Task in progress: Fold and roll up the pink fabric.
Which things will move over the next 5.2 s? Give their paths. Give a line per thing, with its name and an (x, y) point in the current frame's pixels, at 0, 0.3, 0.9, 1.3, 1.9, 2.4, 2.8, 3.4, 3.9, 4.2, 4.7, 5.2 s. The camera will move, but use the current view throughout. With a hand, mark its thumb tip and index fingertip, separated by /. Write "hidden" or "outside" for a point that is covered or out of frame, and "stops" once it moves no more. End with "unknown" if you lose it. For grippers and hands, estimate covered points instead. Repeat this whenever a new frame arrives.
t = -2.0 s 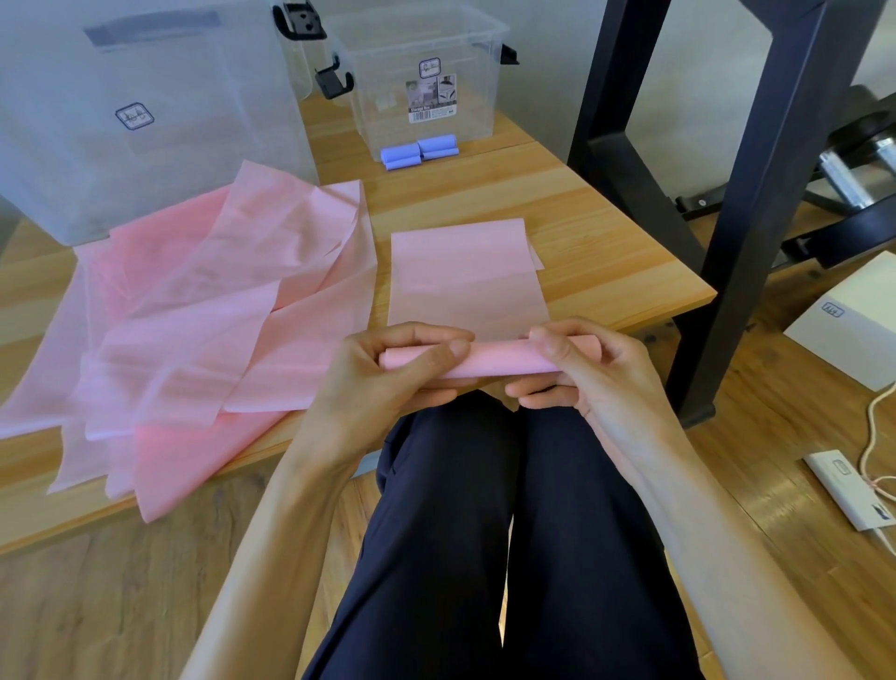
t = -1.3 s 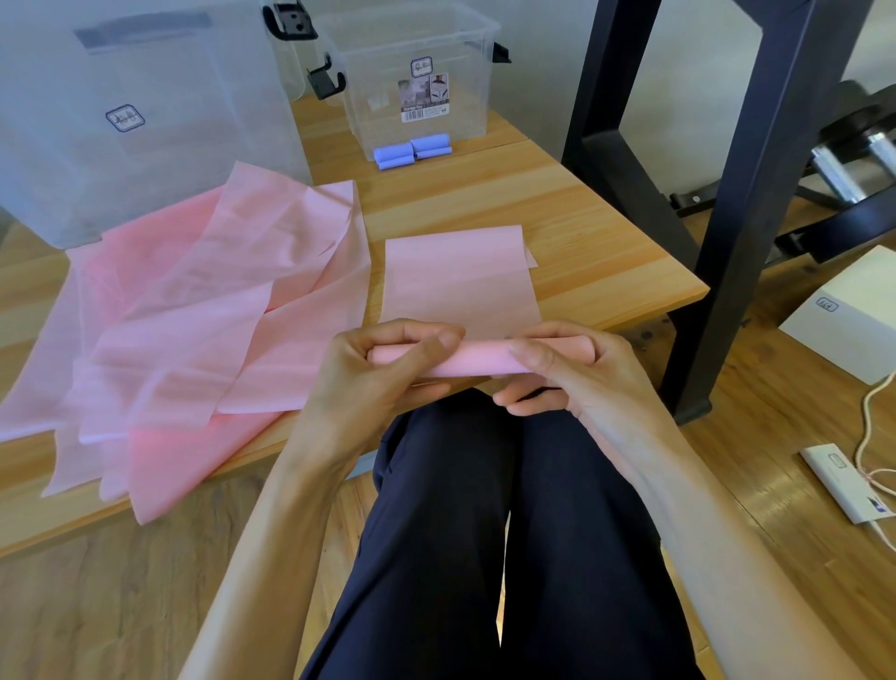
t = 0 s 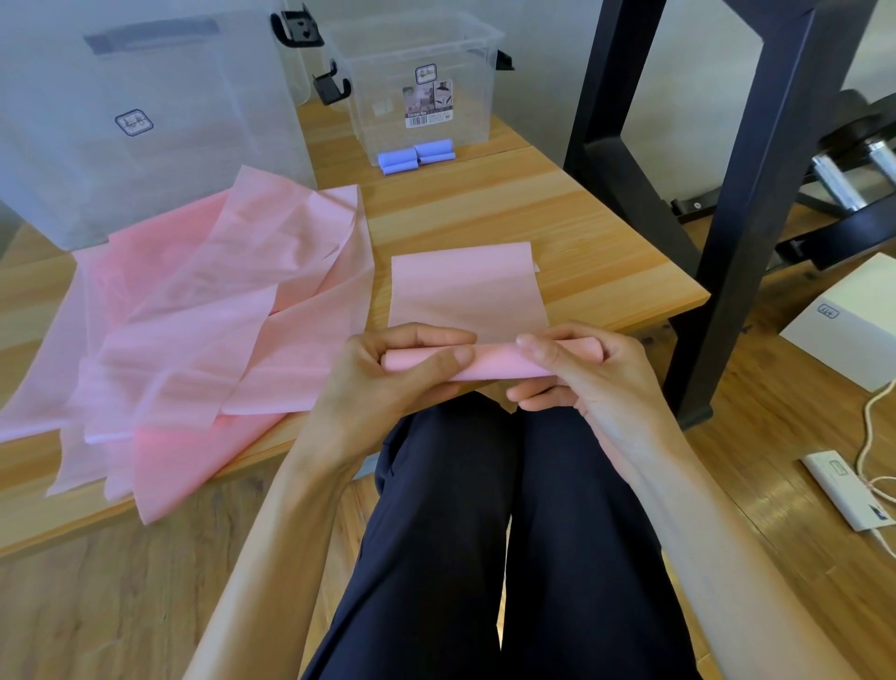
left hand: (466, 350)/(474, 343) (464, 343)/(471, 340) (461, 334)/(468, 333) (465, 336)/(468, 331) (469, 350)/(472, 334) (453, 332)/(463, 333) (449, 323)/(459, 326) (461, 345)/(464, 336) (457, 342)/(464, 330) (454, 345)/(465, 336) (450, 344)/(465, 336) (460, 347)/(465, 335)
right hand: (524, 341)/(518, 344) (521, 341)/(511, 339) (519, 354)/(512, 336) (520, 346)/(518, 337) (532, 333)/(528, 333) (522, 349)/(511, 338) (522, 345)/(511, 333) (526, 339)/(516, 330) (527, 342)/(517, 321) (530, 339)/(519, 327) (527, 351)/(508, 323) (528, 344)/(513, 334)

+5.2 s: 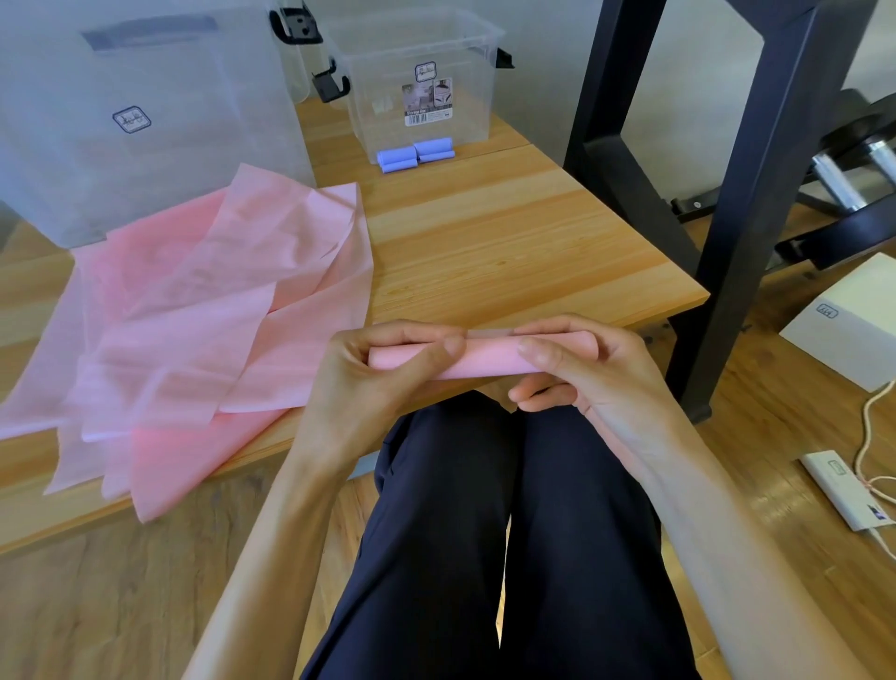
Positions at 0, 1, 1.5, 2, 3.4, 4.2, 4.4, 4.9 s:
light pink fabric strip: (484, 356) (488, 358) (493, 349) (506, 292) (522, 174) (525, 170) stops
left hand: (458, 346)/(463, 334) (457, 352)/(465, 333) (466, 355)/(467, 320) (466, 287)/(462, 249) (519, 146)/(485, 124) (519, 147)/(486, 133) (515, 149)/(485, 135) (483, 157)/(478, 150)
right hand: (527, 344)/(511, 333) (534, 350)/(526, 336) (538, 342)/(527, 326) (557, 284)/(545, 269) (533, 174)/(542, 164) (537, 185)/(541, 164) (538, 183)/(544, 162) (529, 171)/(522, 172)

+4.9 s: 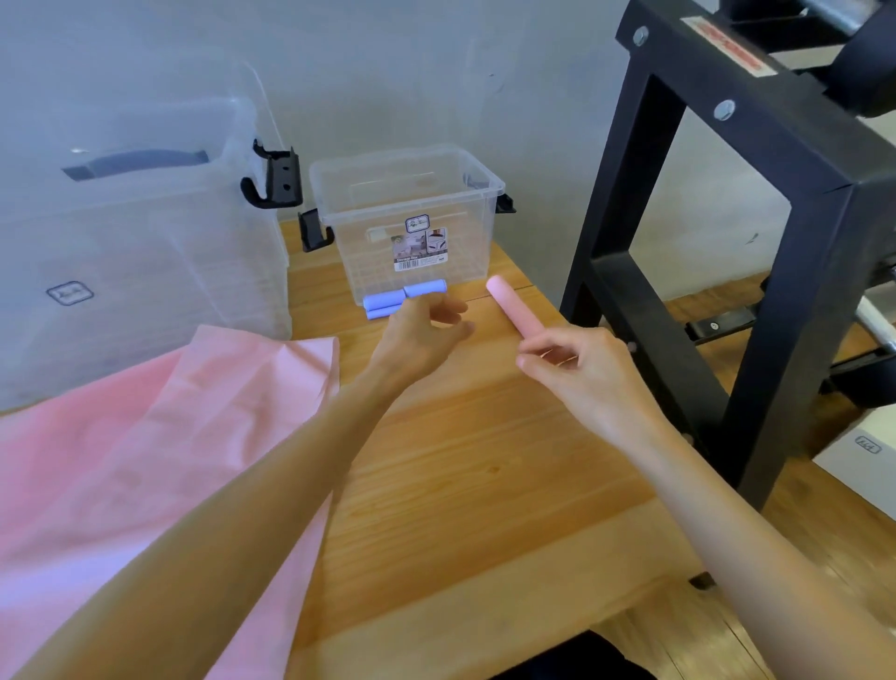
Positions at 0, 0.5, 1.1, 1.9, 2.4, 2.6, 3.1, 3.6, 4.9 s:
light pink fabric strip: (196, 449) (196, 449) (196, 449) (268, 490) (290, 529) (298, 521) (308, 535) (299, 538) (281, 522)
left hand: (470, 321)/(465, 308) (272, 363)/(283, 348) outside outside outside outside/(0, 567) (173, 392)/(173, 397) (183, 383)/(174, 398) outside
right hand: (522, 356)/(514, 353) (392, 445)/(383, 449) (183, 588)/(174, 628) (131, 617)/(154, 625) (211, 675)/outside (279, 544)/(272, 563) (320, 403)/(315, 428) (297, 410)/(303, 414) (239, 466)/(252, 430)

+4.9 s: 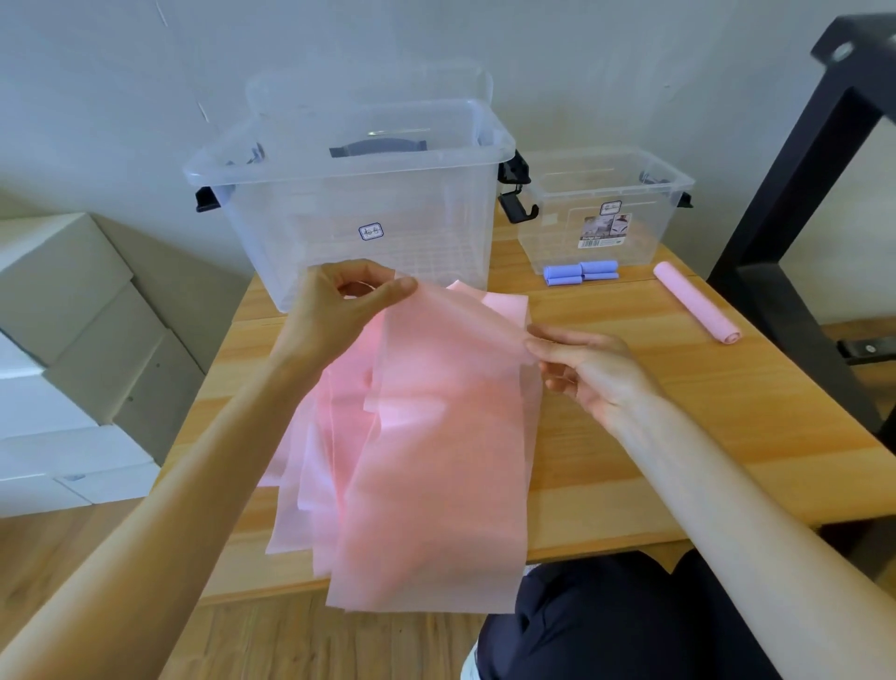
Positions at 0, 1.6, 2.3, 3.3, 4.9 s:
light pink fabric strip: (445, 442) outside (457, 468) (469, 455) (491, 515)
left hand: (412, 279)/(405, 288) outside/(284, 603) (417, 347)/(406, 331) (433, 336)/(430, 331) (350, 384)/(348, 390)
right hand: (521, 351)/(523, 331) outside (551, 375)/(549, 379) (525, 344)/(525, 338) (605, 450)/(602, 421)

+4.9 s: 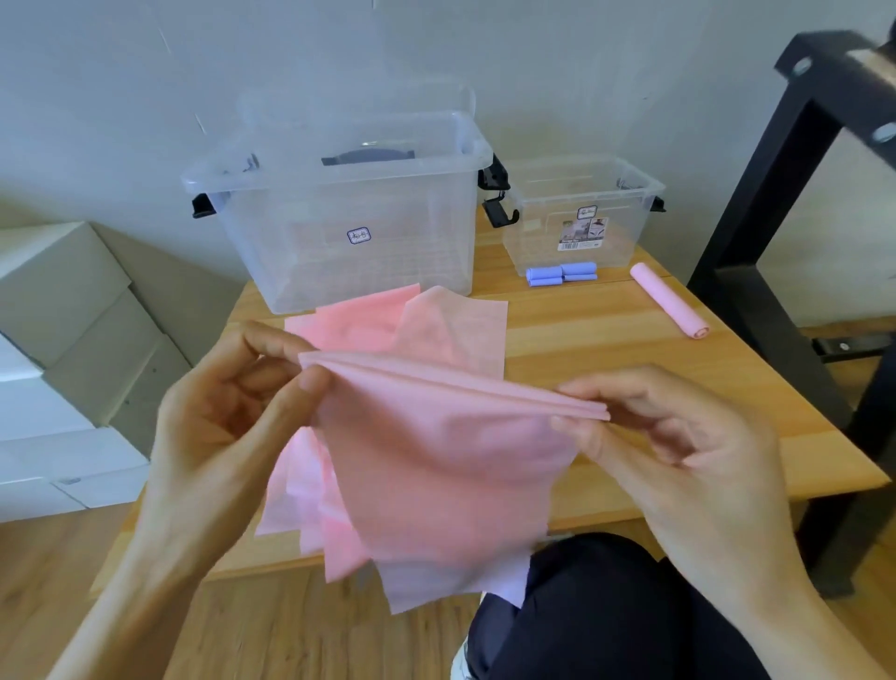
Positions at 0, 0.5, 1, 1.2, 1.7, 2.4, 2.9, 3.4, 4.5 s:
light pink fabric strip: (441, 470) (435, 519) (428, 571) (438, 465) (447, 473) (460, 462) (588, 423) outside (621, 418)

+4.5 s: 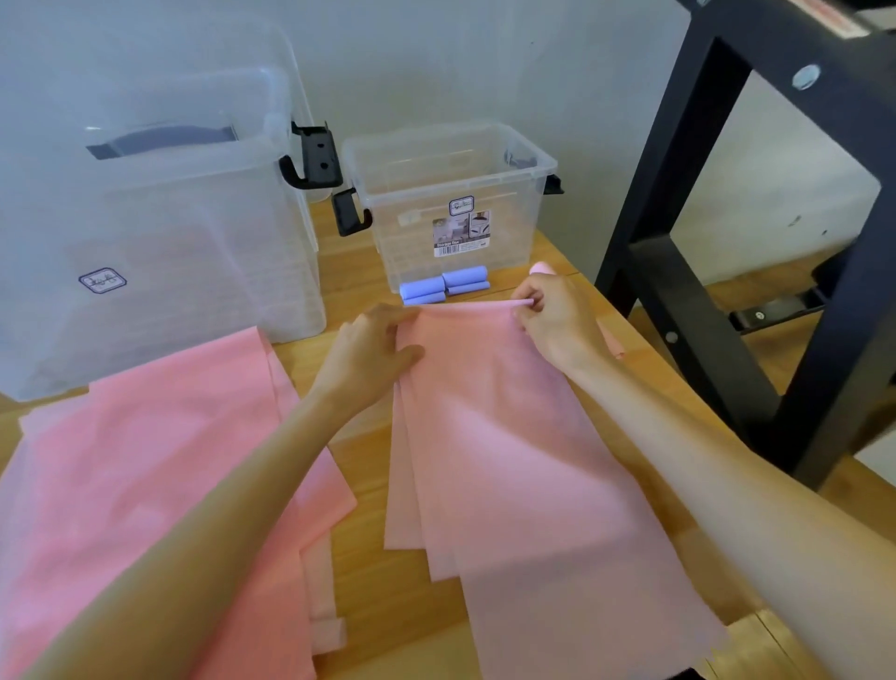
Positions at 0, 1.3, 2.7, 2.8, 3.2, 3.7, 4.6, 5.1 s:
light pink fabric strip: (525, 477) (506, 458) (490, 495) (489, 494) (491, 502) (487, 500) (488, 499) (489, 491)
left hand: (416, 349)/(416, 308) (423, 453)/(459, 412) (458, 654)/(461, 666) (445, 648)/(451, 662) (438, 661)/(449, 669) (445, 676)/(462, 672) (460, 671)/outside (449, 667)/(450, 672)
right hand: (533, 313)/(513, 319) outside/(467, 591) outside/(534, 646) (541, 665)/(551, 647) (561, 649)/(584, 664) (571, 652)/(586, 625) (594, 641)/(596, 634) (568, 619)/(599, 627)

